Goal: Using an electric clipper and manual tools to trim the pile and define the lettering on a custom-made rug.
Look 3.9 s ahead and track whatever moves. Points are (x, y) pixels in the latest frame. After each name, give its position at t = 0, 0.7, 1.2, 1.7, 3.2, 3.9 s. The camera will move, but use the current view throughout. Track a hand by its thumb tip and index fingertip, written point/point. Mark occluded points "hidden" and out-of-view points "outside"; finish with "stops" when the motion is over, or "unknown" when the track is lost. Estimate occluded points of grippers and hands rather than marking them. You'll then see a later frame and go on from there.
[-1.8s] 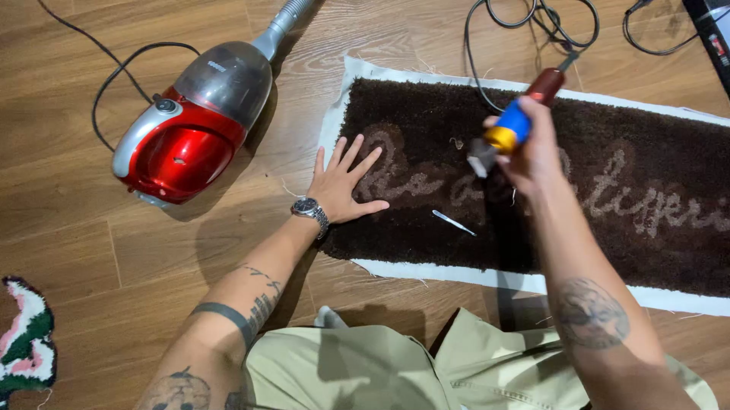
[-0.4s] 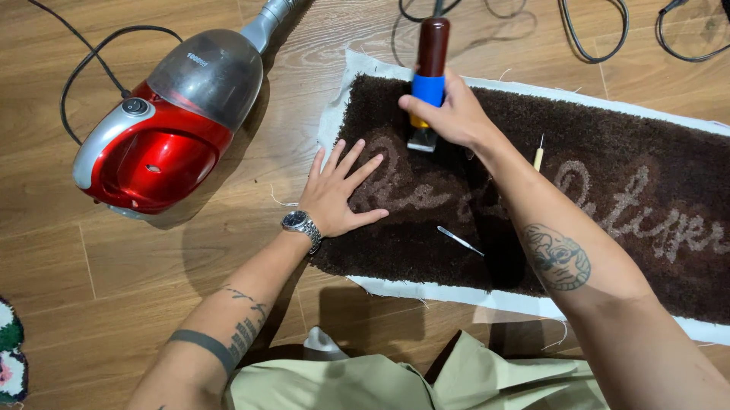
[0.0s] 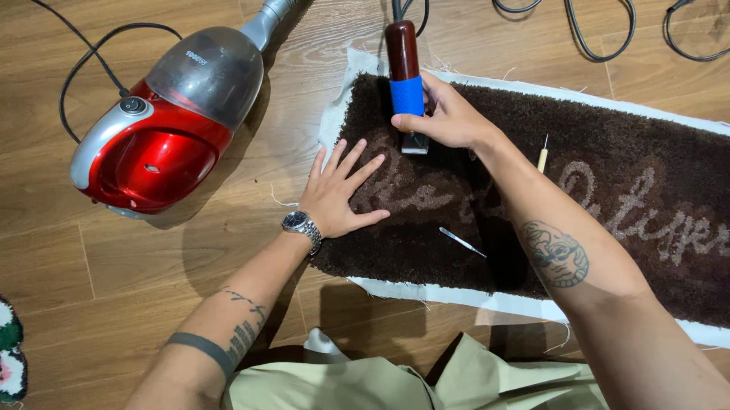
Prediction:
maroon electric clipper with blue grip: (406, 87) (404, 96) (408, 101) (411, 109) (432, 110) (423, 101)
right hand: (397, 121)/(394, 89) (396, 130)/(388, 90) (399, 135)/(392, 91) (395, 142)/(398, 105) (408, 131)/(428, 102) (406, 130)/(412, 81)

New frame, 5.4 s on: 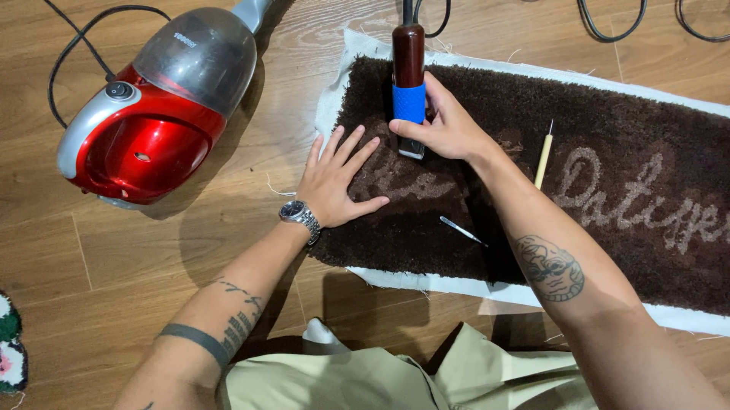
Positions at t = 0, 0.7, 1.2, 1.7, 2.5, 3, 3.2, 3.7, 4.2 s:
maroon electric clipper with blue grip: (408, 93) (421, 99) (430, 101) (419, 111) (404, 114) (399, 114) (398, 118) (396, 124) (397, 128)
right hand: (394, 128)/(393, 81) (392, 127)/(410, 91) (404, 121)/(428, 86) (389, 134)/(411, 101) (384, 146)/(392, 107) (387, 149)/(386, 107) (386, 154)/(382, 114) (389, 162)/(383, 125) (386, 164)/(381, 126)

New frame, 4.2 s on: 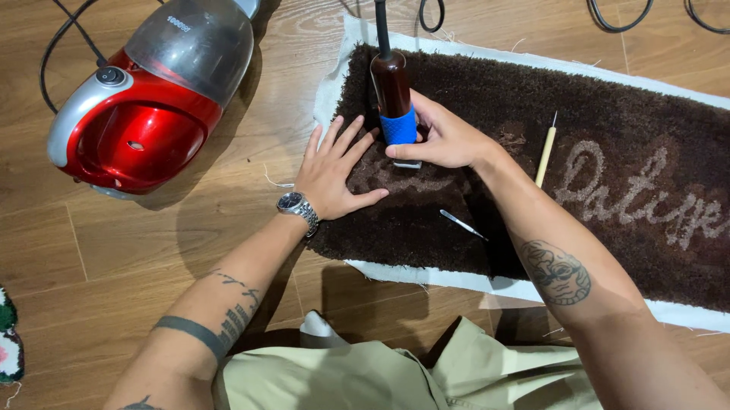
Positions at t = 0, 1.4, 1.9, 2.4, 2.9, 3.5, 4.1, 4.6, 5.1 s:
maroon electric clipper with blue grip: (397, 116) (409, 123) (478, 89) (483, 89) (489, 111) (514, 164) (537, 161) (597, 90) (622, 72)
left hand: (385, 193)/(375, 131) (385, 196)/(378, 129) (400, 192)/(391, 141) (389, 150)/(381, 153) (404, 154)/(403, 146) (499, 146)/(482, 130) (543, 174)/(509, 143) (621, 95)/(573, 87) (625, 82)/(610, 67)
right hand: (385, 153)/(381, 114) (388, 155)/(397, 111) (456, 106)/(466, 88) (462, 100)/(468, 87) (499, 83)/(471, 112) (507, 141)/(497, 161) (540, 147)/(534, 152) outside outside

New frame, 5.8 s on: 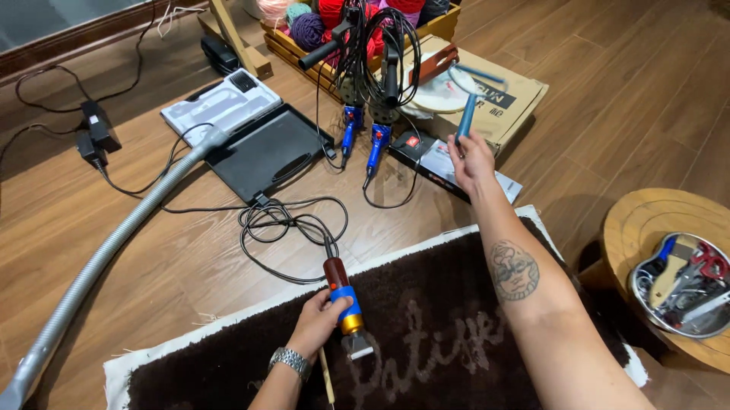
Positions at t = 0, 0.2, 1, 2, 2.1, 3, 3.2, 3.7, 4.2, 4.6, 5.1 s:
maroon electric clipper with blue grip: (343, 301) (343, 303) (366, 304) stops
blue lint scraper: (472, 98) (456, 109) outside outside outside outside (275, 383) (284, 387) (267, 392) outside outside
left hand: (347, 303)/(340, 293) (347, 307)/(340, 298) outside outside outside outside outside outside outside outside outside
right hand: (463, 139)/(467, 129) (449, 155)/(449, 143) (277, 409)/(268, 386) outside/(267, 401) (293, 397)/(284, 384) (283, 389)/(276, 376) (309, 359)/(300, 349) (321, 368)/(312, 356) (300, 375)/(292, 365) outside outside

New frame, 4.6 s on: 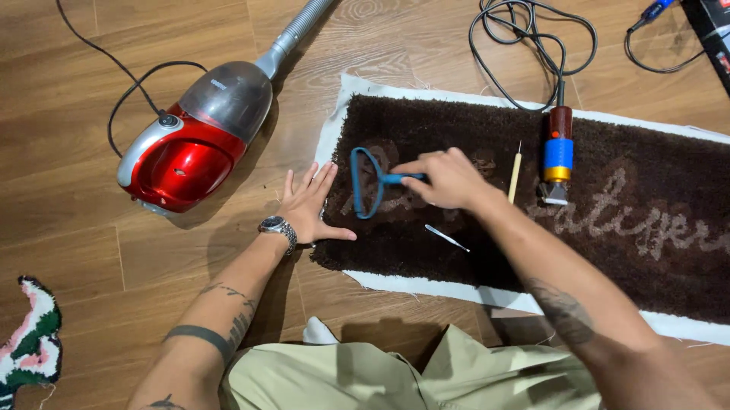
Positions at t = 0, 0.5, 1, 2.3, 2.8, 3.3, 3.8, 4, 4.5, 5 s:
blue lint scraper: (383, 179) (383, 174) (387, 182) (429, 172) (395, 177) (519, 162) (495, 166) (487, 174) stops
metal tweezers: (447, 238) (447, 238) (447, 238) (447, 238) (447, 238) (447, 238) (478, 236) (480, 212) (565, 195) (646, 179)
wooden-handled pick tool: (514, 179) (514, 179) (514, 179) (514, 179) (514, 179) (514, 179) (514, 179) (522, 168) (611, 140) (666, 199)
left hand: (358, 237)/(335, 165) (360, 237)/(338, 166) (359, 233)/(332, 162) (364, 231)/(333, 166) (365, 231)/(336, 165) (374, 224)/(339, 164) (470, 239)/(472, 231) (474, 224)/(473, 218) (501, 201)/(516, 181) (653, 197)/(631, 168)
right hand: (407, 182)/(396, 175) (405, 174)/(397, 168) (409, 182)/(399, 176) (451, 176)/(443, 167) (417, 179)/(409, 172) (545, 172)/(538, 161) (520, 184)/(517, 171) (521, 170)/(527, 175) (601, 149)/(607, 149) (674, 197)/(679, 196)

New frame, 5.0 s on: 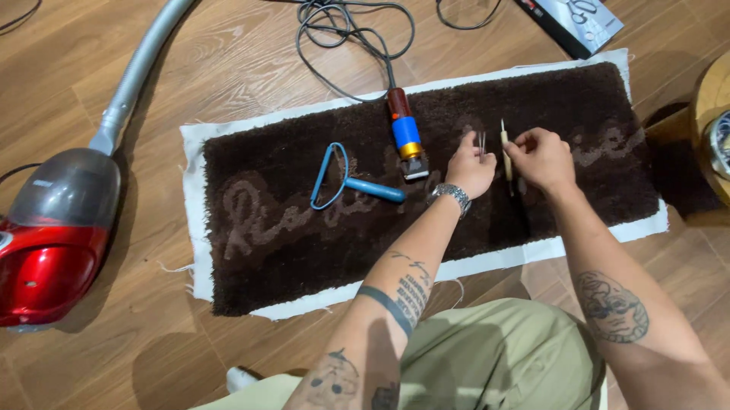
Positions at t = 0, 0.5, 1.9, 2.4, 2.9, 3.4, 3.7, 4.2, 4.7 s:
maroon electric clipper with blue grip: (405, 130) (397, 128) (257, 121) (252, 139) (239, 148) (246, 155) (247, 155) (258, 152) (258, 158)
blue lint scraper: (348, 182) (343, 183) (280, 187) stops
left hand: (490, 158)/(472, 136) (370, 215)/(382, 187) (200, 212)/(198, 185) stops
right hand: (511, 151)/(517, 148) (388, 141)/(407, 123) (234, 112)/(262, 115) (239, 154)/(251, 128) (226, 171)/(235, 143) (232, 176)/(245, 148) (232, 176)/(247, 147) (241, 169)/(261, 143) (237, 171)/(261, 149)

